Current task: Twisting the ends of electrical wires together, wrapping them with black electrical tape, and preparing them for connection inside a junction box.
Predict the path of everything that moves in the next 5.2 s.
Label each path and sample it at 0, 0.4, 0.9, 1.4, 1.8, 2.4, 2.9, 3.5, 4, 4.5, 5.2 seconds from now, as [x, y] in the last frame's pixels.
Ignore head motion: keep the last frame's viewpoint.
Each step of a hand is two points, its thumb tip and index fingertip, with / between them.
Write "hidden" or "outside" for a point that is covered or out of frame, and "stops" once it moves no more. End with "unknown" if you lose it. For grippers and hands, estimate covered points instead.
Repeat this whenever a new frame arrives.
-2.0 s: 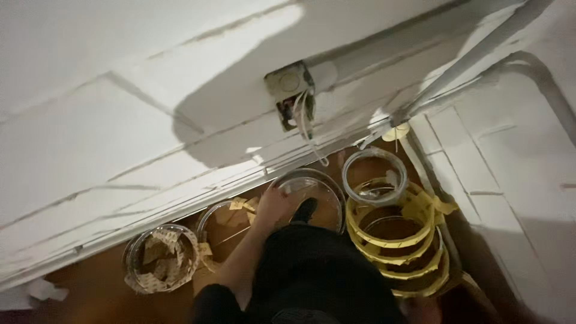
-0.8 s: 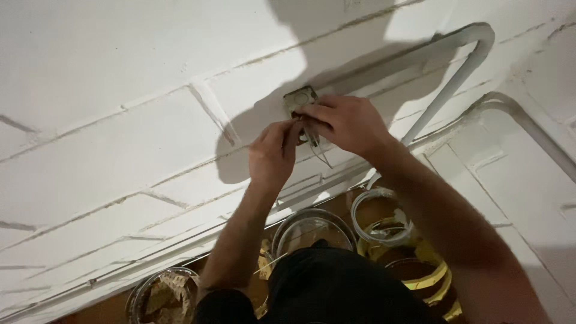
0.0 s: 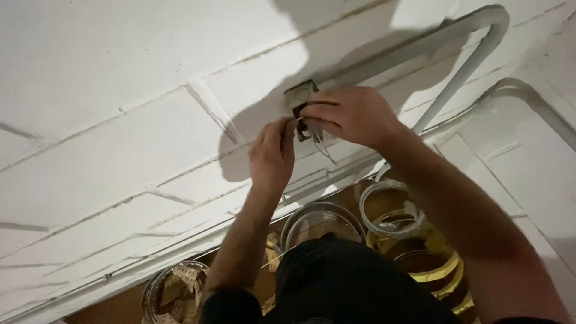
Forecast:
left hand: [293, 127]/[292, 122] [289, 131]/[288, 121] [295, 127]/[294, 118] [299, 129]/[296, 124] [296, 126]/[294, 127] [297, 126]/[301, 136] [290, 134]/[292, 125] [297, 125]/[302, 134] [293, 132]/[293, 125] [298, 124]/[303, 142] [296, 134]/[300, 125]
right hand: [311, 122]/[301, 115] [304, 121]/[301, 114] [307, 120]/[305, 111] [305, 127]/[303, 117] [308, 122]/[307, 114] [310, 130]/[310, 121] [307, 128]/[308, 120] [312, 130]/[311, 122] [307, 125]/[304, 117] [312, 125]/[304, 114] [312, 117]/[304, 111]

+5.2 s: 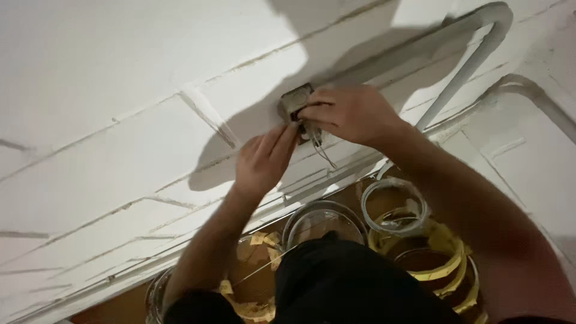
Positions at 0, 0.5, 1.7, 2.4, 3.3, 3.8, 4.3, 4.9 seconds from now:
white electrical wires: [306, 126] [306, 123] [314, 118] [314, 115] [314, 125] stops
black electrical tape roll: hidden hidden [337, 111] [341, 110] [345, 123] [348, 130] [340, 193] [322, 196]
left hand: [294, 140]/[297, 130] [300, 133]/[296, 132] [309, 128]/[305, 121] [313, 130]/[306, 119] [311, 134]/[307, 128] [304, 130]/[300, 122] [327, 197]/[330, 189] [296, 196]/[315, 187]
right hand: [310, 122]/[301, 115] [312, 124]/[302, 117] [315, 118]/[316, 115] [319, 116]/[314, 113] [332, 133]/[322, 123] [320, 140]/[317, 116] [352, 170]/[340, 155] [329, 205]/[328, 186]

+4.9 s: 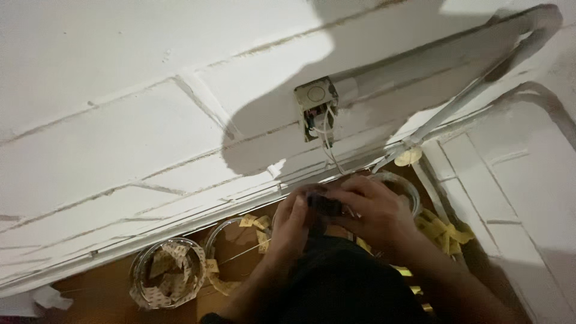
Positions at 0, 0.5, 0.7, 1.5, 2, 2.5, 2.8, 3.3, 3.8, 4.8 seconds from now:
black electrical tape roll: [324, 205] [337, 204] [335, 213] [340, 219] [353, 225] [351, 234] [355, 238] [364, 235] [360, 238] [365, 237]
left hand: [296, 202]/[317, 193] [325, 216]/[323, 201] [318, 219]/[319, 213] [326, 225]/[326, 219] [337, 230]/[340, 218] [340, 240]/[340, 237] [343, 242]/[339, 239] [346, 235]/[350, 233] stops
right hand: [331, 215]/[332, 196] [326, 229]/[336, 206] [330, 240]/[337, 227] [342, 249]/[339, 226] [354, 246]/[356, 231] [341, 252]/[356, 241] [345, 254]/[355, 242] [359, 251]/[364, 241] [353, 252]/[356, 243] [358, 248]/[362, 238]

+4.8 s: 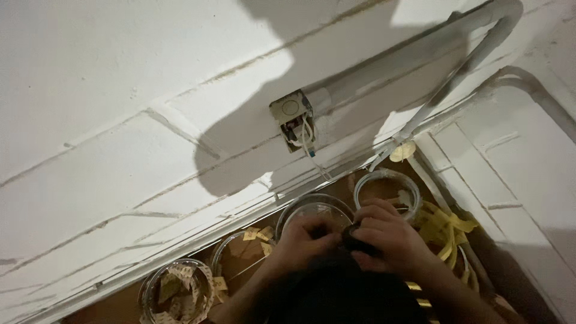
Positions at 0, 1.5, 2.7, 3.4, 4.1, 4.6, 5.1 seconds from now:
black electrical tape roll: [358, 240] [365, 238] [355, 237] [345, 225] [329, 212] [290, 196] [290, 175]
left hand: [340, 242]/[342, 240] [349, 241]/[345, 245] [343, 240]/[331, 240] [327, 225]/[328, 215] [305, 211]/[304, 210] [287, 180]/[286, 174] [291, 155]/[290, 144]
right hand: [352, 253]/[355, 242] [359, 257]/[367, 244] [348, 254]/[358, 244] [339, 251]/[344, 235] [329, 233]/[328, 213] [304, 159]/[291, 140] [305, 142]/[298, 139]

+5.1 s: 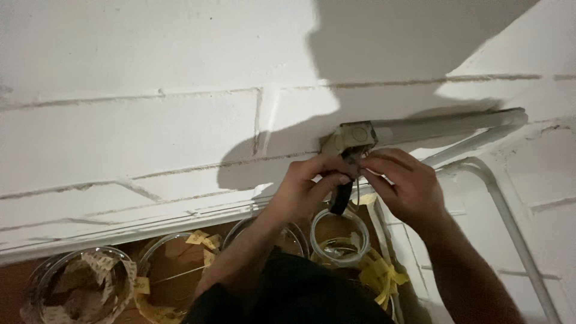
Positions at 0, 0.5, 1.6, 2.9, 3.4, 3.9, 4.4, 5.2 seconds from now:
black electrical tape roll: [340, 197] [349, 194] [362, 231] hidden [340, 265] hidden hidden hidden
strip of black tape: hidden hidden hidden hidden hidden [304, 215] [276, 186] [310, 203]
left hand: [346, 178]/[350, 168] [351, 172]/[356, 161] [325, 200]/[327, 200] unknown
right hand: [363, 171]/[360, 165] [366, 173]/[361, 167] [358, 258]/[366, 245] unknown

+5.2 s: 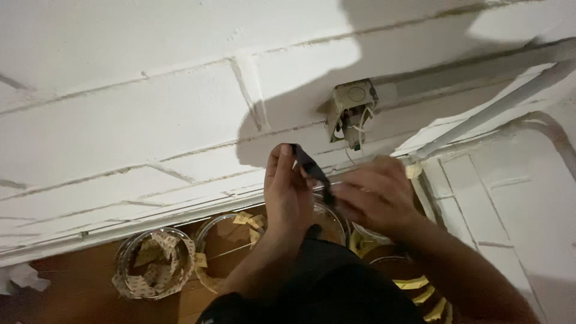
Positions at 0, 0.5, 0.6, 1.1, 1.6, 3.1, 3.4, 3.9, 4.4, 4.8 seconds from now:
strip of black tape: [312, 170] [341, 164] [347, 172] [349, 182] [342, 173] [343, 146] stops
left hand: [286, 154]/[291, 155] [324, 178]/[324, 191] [335, 182]/[336, 192] [328, 184]/[326, 169] [335, 178]/[324, 177] [335, 156]/[338, 155] [333, 146]/[339, 154] [342, 132]/[351, 142] [349, 125]/[355, 139] [347, 130]/[357, 141]
right hand: [332, 196]/[333, 195] [355, 162]/[353, 155] [354, 172]/[347, 163] [356, 182]/[350, 178] [361, 180]/[363, 175] [364, 133]/[362, 120] [359, 136]/[355, 125] [363, 138]/[362, 131] [363, 135]/[358, 126] [359, 135]/[360, 129]

